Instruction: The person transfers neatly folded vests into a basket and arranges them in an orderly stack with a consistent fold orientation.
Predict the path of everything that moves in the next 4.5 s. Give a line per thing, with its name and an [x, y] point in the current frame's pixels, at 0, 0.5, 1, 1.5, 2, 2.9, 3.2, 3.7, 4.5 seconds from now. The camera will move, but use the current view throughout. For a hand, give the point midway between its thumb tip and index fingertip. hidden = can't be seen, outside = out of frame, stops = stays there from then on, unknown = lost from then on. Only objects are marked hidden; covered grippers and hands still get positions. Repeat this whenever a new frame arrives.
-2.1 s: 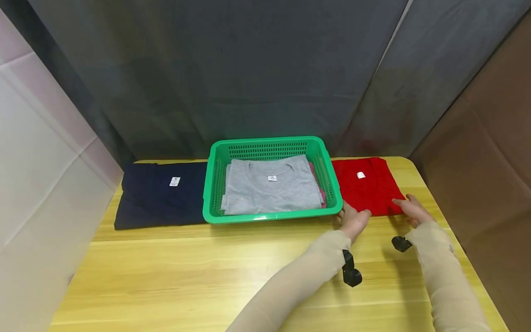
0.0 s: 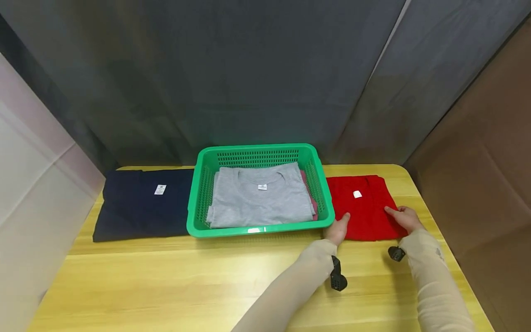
folded red vest: [362, 208] [362, 214] [366, 221] [369, 224] [372, 226] [382, 222] [384, 216] [373, 204] hidden
left hand: [325, 208] [321, 207] [334, 221] [340, 219] [332, 219] [343, 212] [344, 206] [328, 193] unknown
right hand: [376, 211] [374, 214] [370, 215] [375, 217] [378, 217] [392, 213] [394, 208] [386, 194] unknown

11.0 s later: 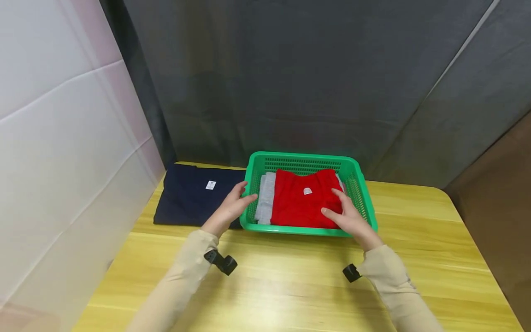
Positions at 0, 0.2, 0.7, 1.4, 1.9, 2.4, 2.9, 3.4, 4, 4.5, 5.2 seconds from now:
folded navy vest: [203, 196] [203, 196] [203, 196] [203, 196] [203, 196] [203, 196] [203, 196] [204, 197] [205, 197] [203, 205] [199, 219]
left hand: [240, 187] [230, 187] [202, 187] [171, 195] unknown
right hand: [316, 199] [302, 202] [267, 204] [221, 216] [208, 227] [217, 223] [222, 217] [225, 212] [227, 212] [228, 211] [224, 219]

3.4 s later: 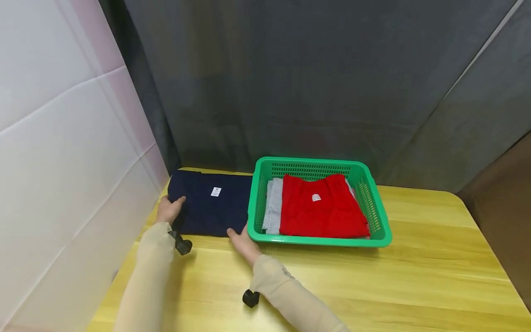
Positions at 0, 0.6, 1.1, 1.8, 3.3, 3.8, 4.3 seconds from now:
folded navy vest: [210, 204] [210, 204] [208, 212] [205, 227] [190, 228] [186, 221] hidden
left hand: [165, 196] [168, 199] [161, 203] [162, 217] [149, 215] [142, 208] unknown
right hand: [231, 220] [233, 219] [234, 218] [231, 227] [220, 221] [215, 213] unknown

